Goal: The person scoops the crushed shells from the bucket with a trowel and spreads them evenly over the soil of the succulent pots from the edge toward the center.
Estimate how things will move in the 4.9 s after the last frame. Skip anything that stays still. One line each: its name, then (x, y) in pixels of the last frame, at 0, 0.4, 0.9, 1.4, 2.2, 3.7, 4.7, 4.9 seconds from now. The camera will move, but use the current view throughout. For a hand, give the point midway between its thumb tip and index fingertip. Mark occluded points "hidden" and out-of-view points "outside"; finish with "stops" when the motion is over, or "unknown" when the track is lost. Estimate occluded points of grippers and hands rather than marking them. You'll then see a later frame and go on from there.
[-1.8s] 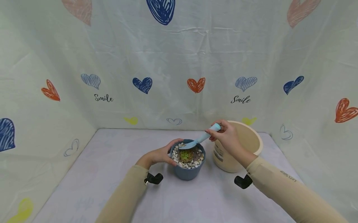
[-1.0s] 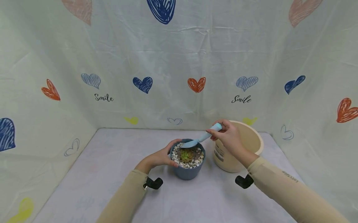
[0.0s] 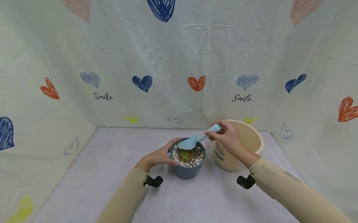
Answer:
light blue trowel: (200, 139) (200, 139) (210, 137) (233, 136) (254, 138) (240, 138) (241, 144) (242, 145)
left hand: (178, 152) (178, 152) (179, 151) (194, 151) (233, 149) (234, 143) stops
right hand: (208, 131) (209, 132) (222, 130) (248, 132) (270, 136) (247, 135) (247, 140) (247, 142)

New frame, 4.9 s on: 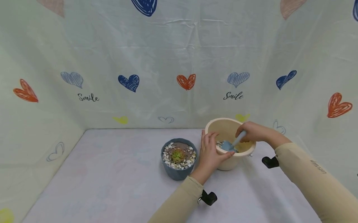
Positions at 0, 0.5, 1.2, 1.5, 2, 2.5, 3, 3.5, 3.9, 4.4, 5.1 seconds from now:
light blue trowel: (234, 144) (232, 146) (233, 145) (233, 144) (235, 143) (238, 142) (239, 143) (240, 144) (241, 143) (245, 141) (232, 140)
left hand: (226, 144) (225, 143) (226, 143) (225, 143) (225, 143) (225, 143) (224, 143) (224, 143) (219, 139) (205, 141) (169, 144)
right hand: (239, 141) (235, 145) (236, 142) (238, 141) (241, 140) (244, 139) (249, 140) (250, 142) (253, 143) (258, 141) (246, 141)

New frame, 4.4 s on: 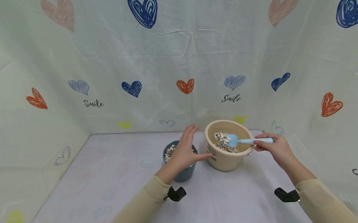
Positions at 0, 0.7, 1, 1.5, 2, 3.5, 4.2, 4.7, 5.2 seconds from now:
light blue trowel: (243, 141) (230, 140) (220, 143) (208, 146) (205, 148) (192, 154) (190, 155) (188, 157) (187, 156)
blue-gray succulent pot: (181, 161) (181, 161) (181, 161) (180, 161) (180, 161) (179, 166) (179, 168) stops
left hand: (204, 141) (170, 145) (168, 154) (169, 153) (171, 153) (170, 160) (169, 163) (168, 166) (168, 169)
right hand: (255, 141) (243, 140) (232, 141) (219, 145) (216, 147) (202, 150) (198, 151) (196, 151) (194, 149)

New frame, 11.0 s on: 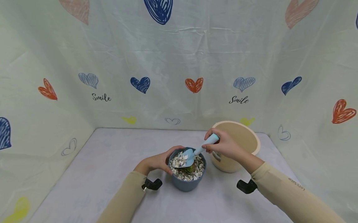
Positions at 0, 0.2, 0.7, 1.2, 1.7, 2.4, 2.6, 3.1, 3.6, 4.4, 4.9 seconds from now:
light blue trowel: (196, 152) (195, 153) (195, 151) (194, 150) (195, 149) (197, 148) (196, 148) (198, 148) (198, 147) (201, 146) (215, 143)
right hand: (203, 145) (202, 144) (202, 143) (200, 142) (200, 141) (201, 141) (201, 141) (203, 142) (203, 142) (206, 140) (223, 137)

